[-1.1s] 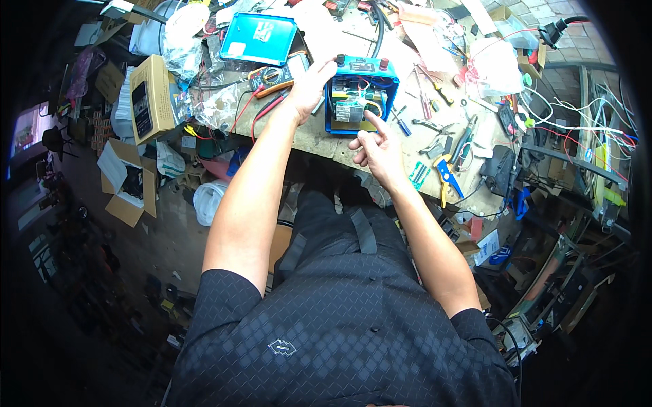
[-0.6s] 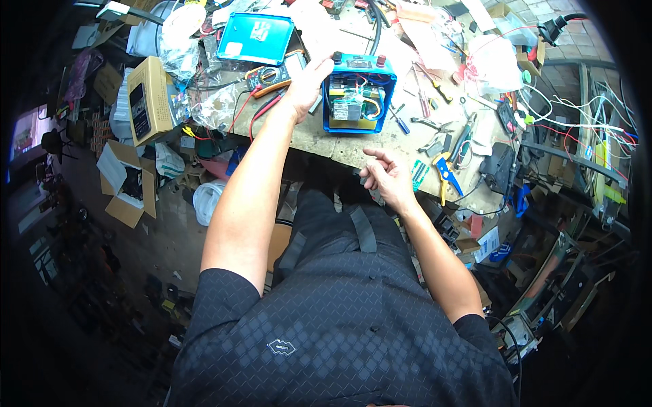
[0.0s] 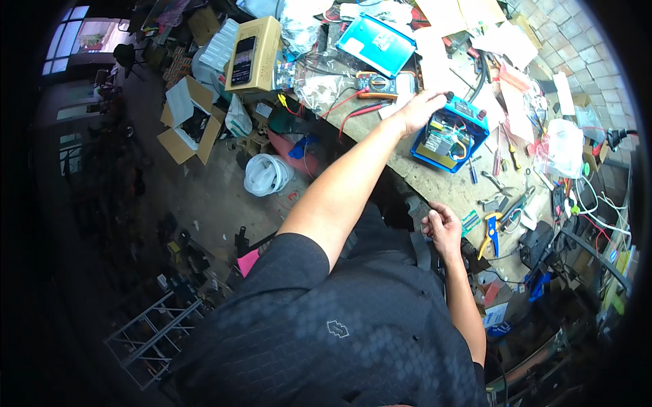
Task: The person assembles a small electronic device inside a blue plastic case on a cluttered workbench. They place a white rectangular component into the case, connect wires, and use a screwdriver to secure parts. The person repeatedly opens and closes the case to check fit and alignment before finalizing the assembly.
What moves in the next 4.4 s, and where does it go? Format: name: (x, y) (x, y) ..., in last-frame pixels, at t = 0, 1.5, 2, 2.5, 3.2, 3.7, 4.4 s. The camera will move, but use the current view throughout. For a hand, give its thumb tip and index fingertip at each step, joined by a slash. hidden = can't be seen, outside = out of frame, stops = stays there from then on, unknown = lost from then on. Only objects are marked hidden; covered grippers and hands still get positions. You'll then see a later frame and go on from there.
blue plastic device case: (450, 133) (449, 133) (449, 135) (448, 136) (440, 157) stops
left hand: (446, 99)/(451, 93) (443, 101)/(448, 94) (442, 104)/(448, 99) (444, 113)/(446, 102) (429, 163)/(433, 143) (421, 172)/(428, 139) (418, 171)/(421, 133)
right hand: (431, 211)/(428, 203) (439, 210)/(436, 203) (439, 210)/(436, 204) (441, 211)/(438, 205) (471, 214)/(470, 202) unknown

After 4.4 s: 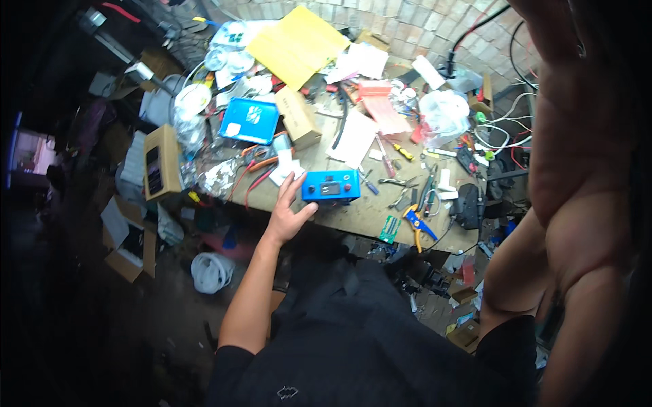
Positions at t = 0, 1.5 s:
left hand: (314, 210)/(304, 179) (263, 233)/(261, 236)
right hand: (569, 265)/(628, 137) (347, 327)/(346, 326)

